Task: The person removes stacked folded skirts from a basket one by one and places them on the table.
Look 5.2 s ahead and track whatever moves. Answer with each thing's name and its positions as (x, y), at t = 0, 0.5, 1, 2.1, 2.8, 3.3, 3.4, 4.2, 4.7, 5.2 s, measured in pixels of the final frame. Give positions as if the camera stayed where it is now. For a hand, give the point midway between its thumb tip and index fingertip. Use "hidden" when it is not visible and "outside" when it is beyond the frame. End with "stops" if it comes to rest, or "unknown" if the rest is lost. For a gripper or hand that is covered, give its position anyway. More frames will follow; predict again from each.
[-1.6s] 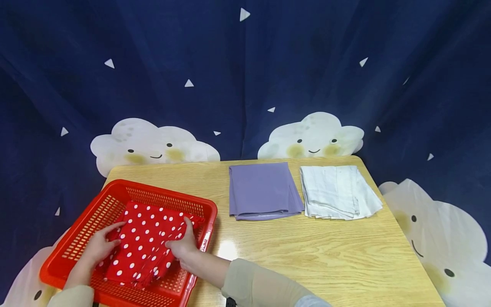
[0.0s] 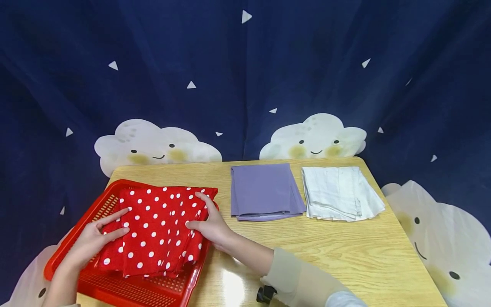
folded red polka-dot skirt: (157, 230) (179, 217) (210, 215) (263, 230) (271, 243) (276, 253) stops
left hand: (131, 216) (148, 207) (176, 207) (230, 223) (242, 234) (247, 243) (247, 245) (248, 248) stops
right hand: (192, 208) (217, 192) (247, 187) (296, 205) (304, 221) (307, 231) (307, 233) (308, 237) stops

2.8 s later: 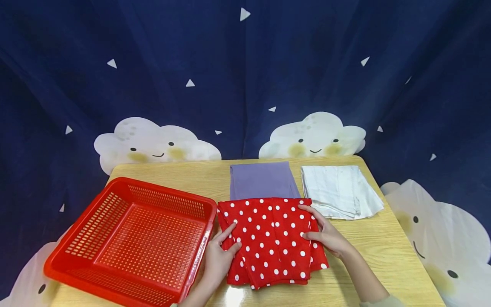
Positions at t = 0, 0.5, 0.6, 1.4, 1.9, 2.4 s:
folded red polka-dot skirt: (269, 241) (274, 251) stops
left hand: (240, 232) (246, 241) (246, 243) (247, 246) stops
right hand: (303, 220) (305, 230) (305, 232) (306, 236) stops

